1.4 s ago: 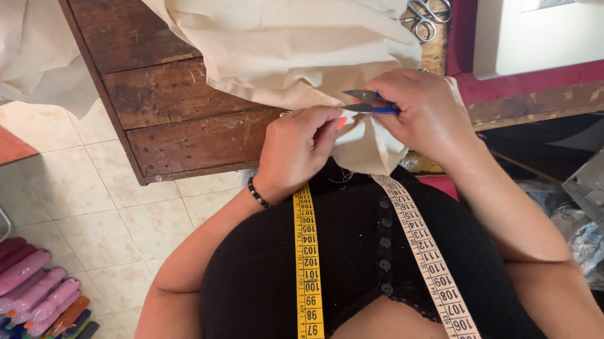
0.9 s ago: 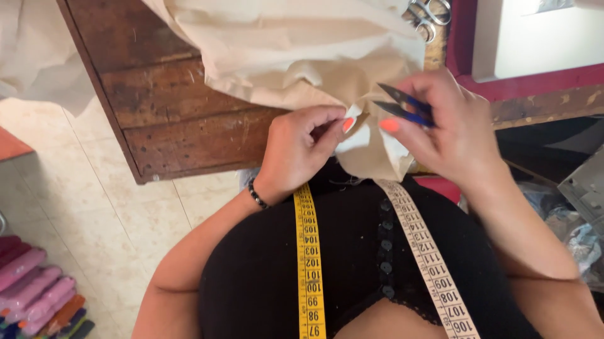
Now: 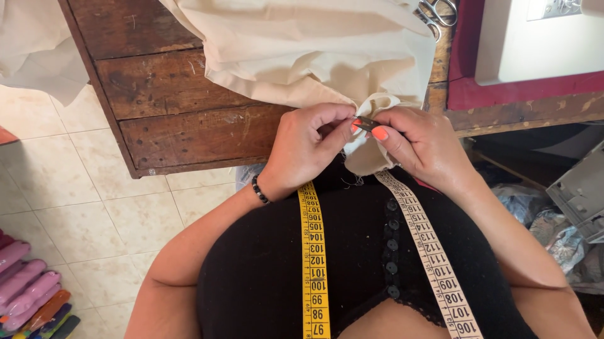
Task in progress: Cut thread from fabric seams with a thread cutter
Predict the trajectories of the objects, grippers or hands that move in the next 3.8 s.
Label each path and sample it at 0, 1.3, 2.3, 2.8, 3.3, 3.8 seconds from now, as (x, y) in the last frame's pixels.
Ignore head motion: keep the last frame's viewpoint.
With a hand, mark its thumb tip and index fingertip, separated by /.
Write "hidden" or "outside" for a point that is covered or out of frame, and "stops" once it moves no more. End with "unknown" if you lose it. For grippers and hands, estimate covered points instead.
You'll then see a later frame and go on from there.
blue-handled thread snips: (376, 127) (388, 102) (393, 132) (386, 126) (379, 125) (375, 131)
left hand: (351, 124)/(357, 117) (360, 122)/(342, 117) (365, 125)/(363, 135) (356, 125)/(362, 122) (351, 125)/(356, 128) (348, 127)/(353, 126)
right hand: (376, 127)/(371, 129) (378, 101)/(379, 90) (388, 140)/(385, 132) (383, 128)/(377, 125) (375, 129)/(374, 125) (361, 144)/(368, 124)

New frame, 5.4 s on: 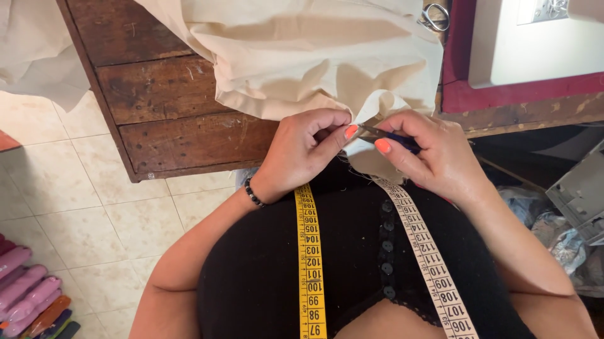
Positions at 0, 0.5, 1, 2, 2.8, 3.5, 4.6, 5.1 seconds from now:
blue-handled thread snips: (389, 137) (387, 135) (379, 133) (377, 130) (385, 108) (418, 114) (378, 139) (380, 136)
cream fabric garment: (326, 58) (323, 61) (322, 60) (320, 60) (320, 54) (317, 60) (309, 71) (310, 73)
left hand: (355, 128)/(346, 144) (347, 127)/(354, 127) (347, 130)/(355, 128) (347, 132)/(354, 130) (353, 128)/(339, 136) (351, 132)/(356, 130) (346, 137)/(351, 132) (342, 139)/(350, 137)
right hand: (380, 145)/(380, 134) (378, 137)/(376, 130) (368, 137)/(371, 128) (363, 132)/(370, 127) (371, 105)/(373, 97) (415, 127)/(410, 105) (376, 140)/(373, 136) (374, 138)/(377, 133)

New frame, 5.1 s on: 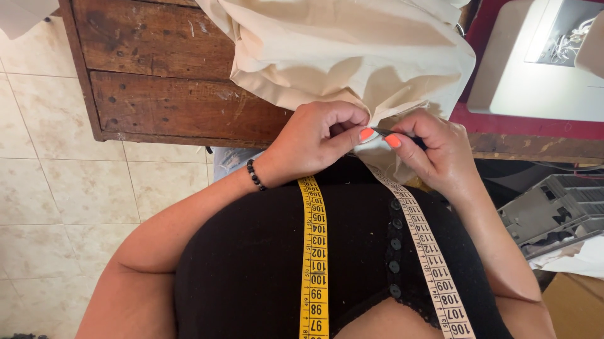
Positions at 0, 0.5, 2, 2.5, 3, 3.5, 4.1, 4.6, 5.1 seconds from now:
blue-handled thread snips: (396, 136) (395, 136) (388, 144) (409, 100) (416, 116) (435, 86) (393, 140) stops
cream fabric garment: (346, 57) (345, 59) (343, 61) (356, 55) (370, 42) (357, 52) (352, 60) (349, 63) (347, 63)
left hand: (363, 131)/(370, 131) (365, 133)/(371, 129) (360, 137)/(366, 131) (364, 135)/(356, 142) (374, 114)/(376, 119) (372, 130)/(378, 129) (366, 130)/(377, 126) (363, 131)/(373, 127) (361, 133)/(371, 129)
right hand: (391, 137)/(392, 133) (391, 139)/(391, 133) (375, 147)/(382, 137) (410, 92)/(410, 101) (414, 112)/(422, 106) (410, 106)/(431, 57) (391, 146)/(389, 133) stops

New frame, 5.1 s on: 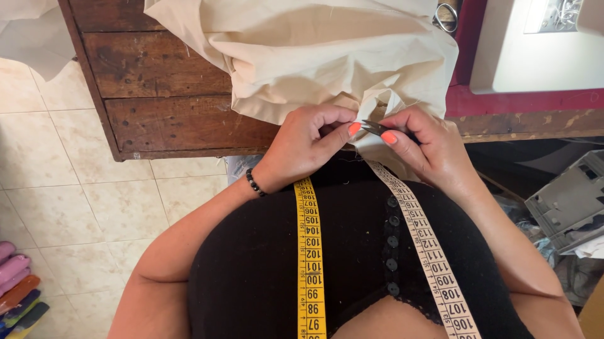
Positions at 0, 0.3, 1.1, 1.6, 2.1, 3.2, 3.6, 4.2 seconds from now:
blue-handled thread snips: (387, 130) (385, 131) (381, 129) (381, 129) (396, 138) (408, 91) (442, 119) (393, 132)
left hand: (353, 127)/(364, 122) (353, 126)/(362, 121) (355, 129)/(358, 122) (351, 130)/(355, 127) (352, 129)/(356, 126) (368, 124)/(361, 133) (363, 127)/(364, 129) (359, 126)/(365, 123)
right hand: (384, 133)/(383, 122) (383, 134)/(380, 122) (383, 130)/(380, 120) (377, 131)/(377, 121) (378, 156)/(387, 124) (414, 99)/(411, 80) (437, 134)/(430, 118) (395, 133)/(389, 133)

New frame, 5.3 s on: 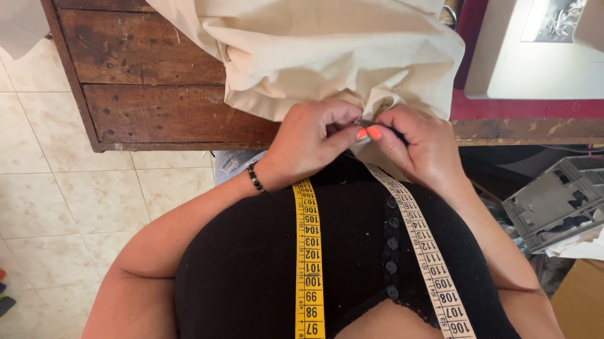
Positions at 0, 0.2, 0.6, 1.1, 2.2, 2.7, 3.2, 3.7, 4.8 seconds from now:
blue-handled thread snips: (382, 127) (399, 131) (410, 95) (403, 92) (372, 47) (400, 113) (400, 113) (390, 113) (385, 116)
cream fabric garment: (332, 58) (333, 55) (333, 48) (336, 45) (326, 24) (335, 36) (334, 41) (328, 44) (325, 48)
left hand: (365, 129)/(368, 119) (360, 125)/(363, 116) (362, 124)/(362, 119) (366, 123)/(363, 123) (364, 110)/(366, 113) (362, 101)/(364, 96) (368, 106)/(369, 101) (361, 109)/(362, 104) (355, 115)/(357, 109)
right hand: (371, 128)/(374, 127) (372, 144)/(386, 113) (400, 90)/(398, 77) (404, 96)/(406, 81) (378, 55)/(381, 47) (402, 118)/(391, 106) (396, 114)/(386, 106) (384, 113)/(380, 109) (376, 120)/(378, 111)

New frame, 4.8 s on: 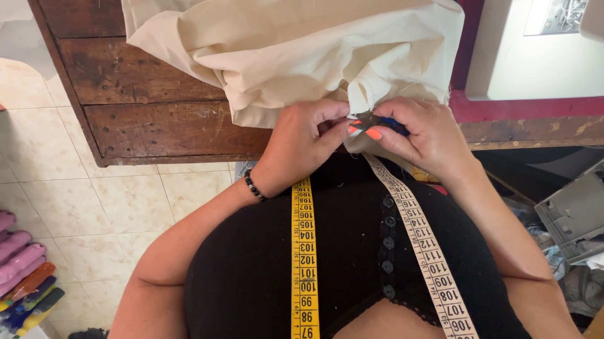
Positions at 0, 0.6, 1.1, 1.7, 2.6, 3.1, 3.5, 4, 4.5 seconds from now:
blue-handled thread snips: (379, 123) (374, 121) (377, 127) (414, 116) (407, 87) (413, 95) (432, 88) (390, 138) (386, 134)
cream fabric garment: (313, 58) (311, 59) (316, 60) (315, 57) (328, 39) (339, 50) (315, 64) (319, 68) (319, 69)
left hand: (347, 124)/(350, 118) (354, 129)/(353, 116) (357, 134)/(358, 118) (361, 129)/(357, 127) (375, 103)/(367, 101) (372, 142)/(383, 137) (356, 128)/(358, 134) (359, 134)/(361, 130) (356, 135)/(359, 133)
right hand: (369, 128)/(372, 119) (363, 124)/(370, 119) (364, 126)/(369, 131) (400, 161)/(389, 100) (403, 86)/(405, 81) (407, 83)/(424, 74) (419, 116)/(426, 77) (387, 141)/(381, 132) (380, 134)/(377, 134)

